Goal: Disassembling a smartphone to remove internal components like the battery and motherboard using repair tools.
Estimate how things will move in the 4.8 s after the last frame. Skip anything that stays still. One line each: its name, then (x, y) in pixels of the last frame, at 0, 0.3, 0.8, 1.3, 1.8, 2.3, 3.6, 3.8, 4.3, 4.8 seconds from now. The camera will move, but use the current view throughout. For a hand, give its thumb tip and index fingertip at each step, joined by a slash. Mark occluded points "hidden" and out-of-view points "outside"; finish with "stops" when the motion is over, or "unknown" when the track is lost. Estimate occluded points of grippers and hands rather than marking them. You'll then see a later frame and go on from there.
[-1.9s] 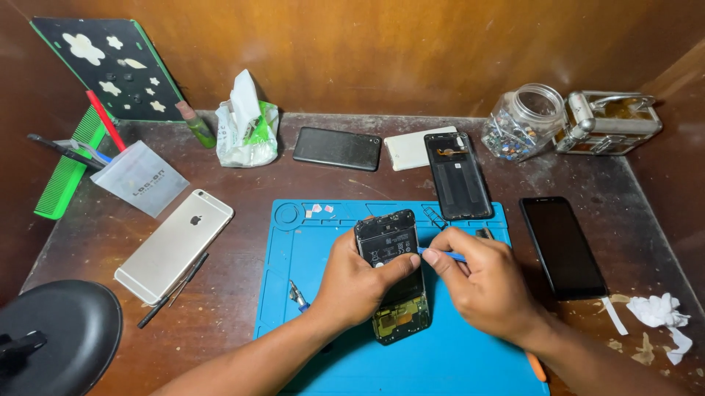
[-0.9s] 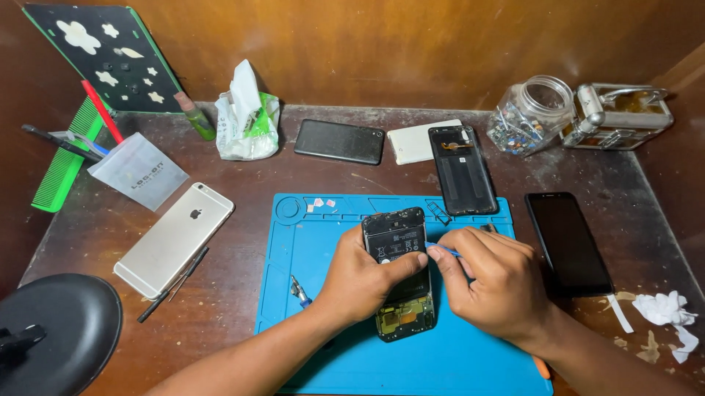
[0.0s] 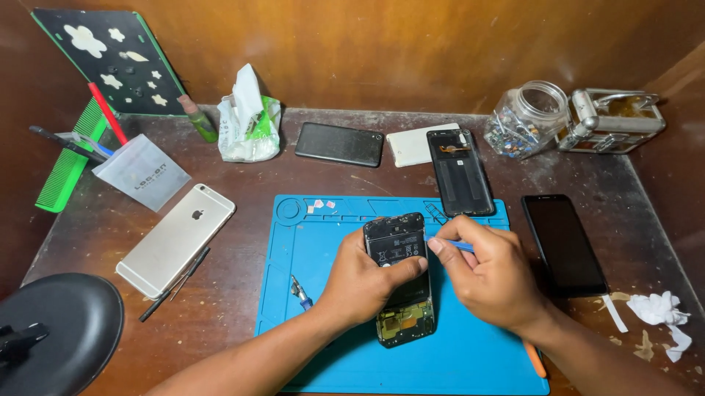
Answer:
opened smartphone chassis: (401, 280) (401, 280) (401, 281) (398, 283) (396, 278) (387, 261) (385, 258) (386, 260) stops
black phone battery: (400, 268) (400, 268) (400, 269) (398, 271) (395, 265) (384, 250) stops
thin blue plastic pry tool: (455, 244) (455, 246) (458, 244) (456, 245) (448, 258) (440, 266) (427, 265) (443, 266) (435, 268) (424, 265)
left hand: (425, 259)/(413, 248) (426, 260)/(416, 248) (427, 262)/(418, 246) (426, 263)/(414, 251) (422, 256)/(412, 244) (408, 238)/(395, 236) (407, 237)/(395, 233) (410, 239)/(399, 238) (409, 241)/(389, 242) (411, 240)/(396, 240)
right hand: (433, 244)/(439, 253) (437, 242)/(443, 246) (439, 244)/(442, 253) (437, 242)/(440, 255) (433, 255)/(442, 267) (426, 267)/(440, 278) (424, 269)/(439, 278) (426, 265)/(435, 277) (426, 267)/(434, 277) (425, 264)/(447, 286)

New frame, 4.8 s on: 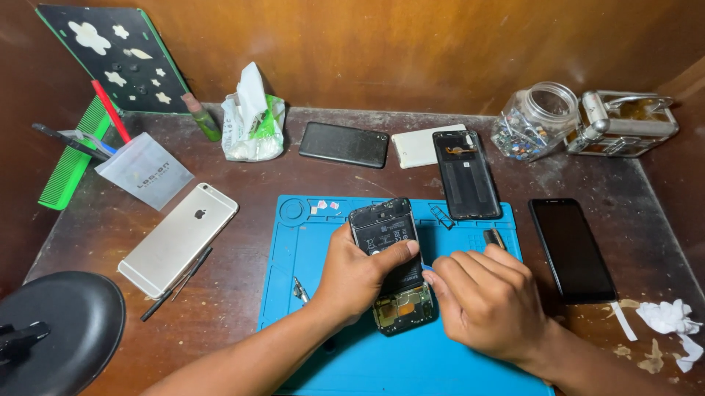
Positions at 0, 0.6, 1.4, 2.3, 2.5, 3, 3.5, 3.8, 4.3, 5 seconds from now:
thin blue plastic pry tool: (430, 270) (447, 266) (461, 261) (453, 260) (460, 258) (455, 257) (459, 254) (458, 254) (465, 256) (455, 262)
left hand: (416, 243)/(400, 243) (419, 249)/(405, 242) (422, 253)/(411, 245) (425, 255)/(417, 247) (427, 259)/(421, 242) (426, 256)/(418, 245) (427, 257)/(420, 244) (426, 256)/(420, 241) (424, 253)/(414, 243) (420, 251)/(411, 240)
right hand: (430, 268)/(452, 291) (431, 266)/(442, 276) (434, 257)/(438, 274) (438, 259)/(440, 267) (437, 254)/(444, 273) (438, 256)/(440, 260) (439, 252)/(440, 263) (437, 254)/(440, 263) (437, 257)/(444, 271) (435, 263)/(444, 276)

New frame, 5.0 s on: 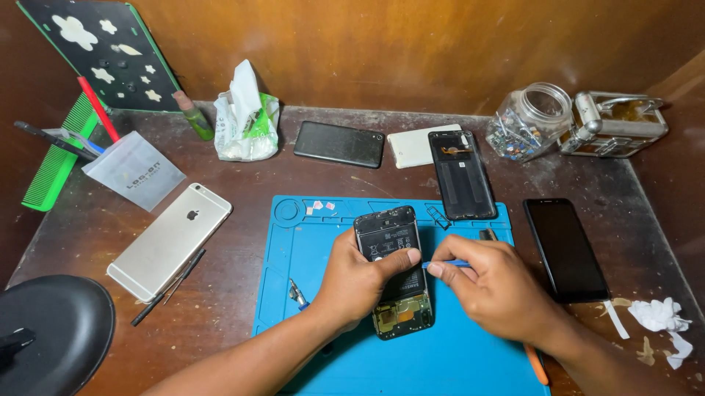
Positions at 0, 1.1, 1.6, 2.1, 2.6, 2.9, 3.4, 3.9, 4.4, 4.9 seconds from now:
opened smartphone chassis: (394, 274) (394, 268) stops
left hand: (418, 252)/(408, 241) (415, 247)/(403, 241) (414, 242)/(400, 239) (412, 241)/(398, 241) (413, 239)/(399, 225) (414, 245)/(397, 236) (415, 250)/(404, 238) (412, 249)/(399, 231) (413, 253)/(401, 232) (408, 257)/(390, 228)

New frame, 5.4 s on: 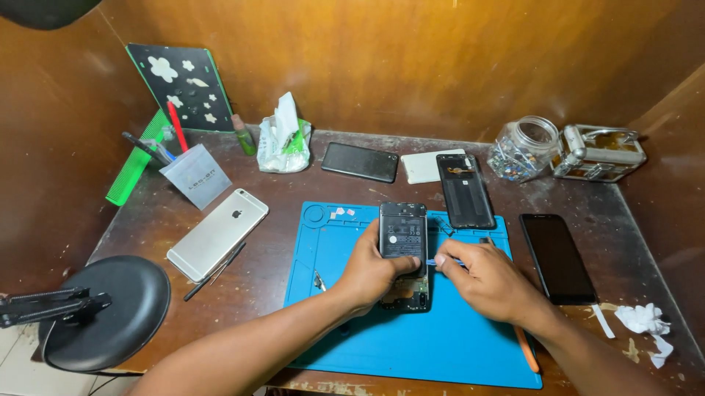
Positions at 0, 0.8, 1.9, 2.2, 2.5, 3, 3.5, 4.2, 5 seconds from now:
right hand: (445, 257)/(445, 276) (425, 259)/(437, 276) (427, 263)/(439, 271) (424, 262)/(435, 277) (428, 264)/(440, 274) (427, 265)/(440, 275) (423, 269)/(434, 284) (420, 262)/(434, 280) (428, 248)/(446, 267)

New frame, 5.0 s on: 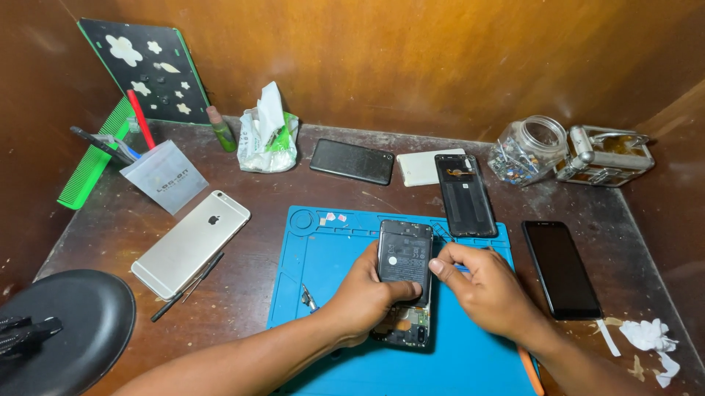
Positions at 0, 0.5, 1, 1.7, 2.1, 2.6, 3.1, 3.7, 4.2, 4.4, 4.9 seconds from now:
opened smartphone chassis: (403, 284) (407, 282) (405, 279) (397, 268) (401, 274) (400, 274) (394, 259) (383, 247) (384, 250) (385, 245) (382, 238)
black phone battery: (404, 267) (408, 265) (407, 264) (461, 228) (489, 197) (467, 205) stops
thin blue plastic pry tool: (462, 268) (464, 267) (467, 266) hidden hidden hidden (507, 240) (500, 267) (494, 274) (492, 277) (484, 287)
left hand: (420, 286)/(408, 251) (425, 285)/(415, 248) (425, 263)/(420, 248) (383, 218)/(406, 238) (391, 223)/(411, 241) (388, 220)/(417, 229) (385, 211)/(407, 230) (379, 249)/(383, 226) (377, 257)/(385, 226) (378, 247)/(388, 224) (369, 232)/(386, 217)
right hand: (432, 261)/(451, 284) (430, 261)/(439, 278) (432, 259)/(444, 279) (491, 227)/(493, 242) (512, 195)/(519, 208) (496, 196)/(513, 220) (491, 242)/(489, 242) (480, 270)/(479, 278) (467, 267)/(473, 273) (456, 269)/(484, 280) outside/(335, 367)

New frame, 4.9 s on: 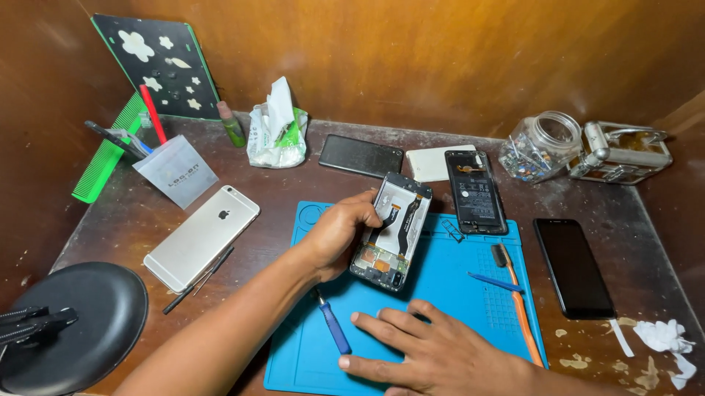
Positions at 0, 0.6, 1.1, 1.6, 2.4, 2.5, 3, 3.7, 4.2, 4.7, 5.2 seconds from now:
opened smartphone chassis: (391, 233) (392, 233) (392, 238) (398, 251) (392, 236) (392, 238) (395, 251) (394, 256) (392, 255) (406, 240) (394, 303)
blue-handled metal blade tool: (331, 320) (331, 320) (372, 321) (469, 281) (467, 261) (476, 248) (502, 223) (507, 232) (499, 251) (501, 255) (477, 272)
left hand: (378, 226)/(395, 212) (381, 217)/(394, 212) (385, 247)/(403, 216) (383, 256)/(396, 207) (379, 235)/(393, 204) (375, 234)/(393, 203) (381, 246)/(405, 220) (378, 249)/(405, 225) (375, 245)/(402, 222) (380, 220)/(396, 187) (423, 284)/(426, 283)
right hand: outside/(343, 361) outside/(353, 340) (380, 372)/(395, 351) (456, 284)/(454, 282) (447, 273)/(447, 272) (460, 256)/(452, 255) (484, 224)/(481, 214) (502, 219)/(476, 222) (459, 248)/(464, 239) (470, 239)/(467, 264) (439, 267)/(444, 280)

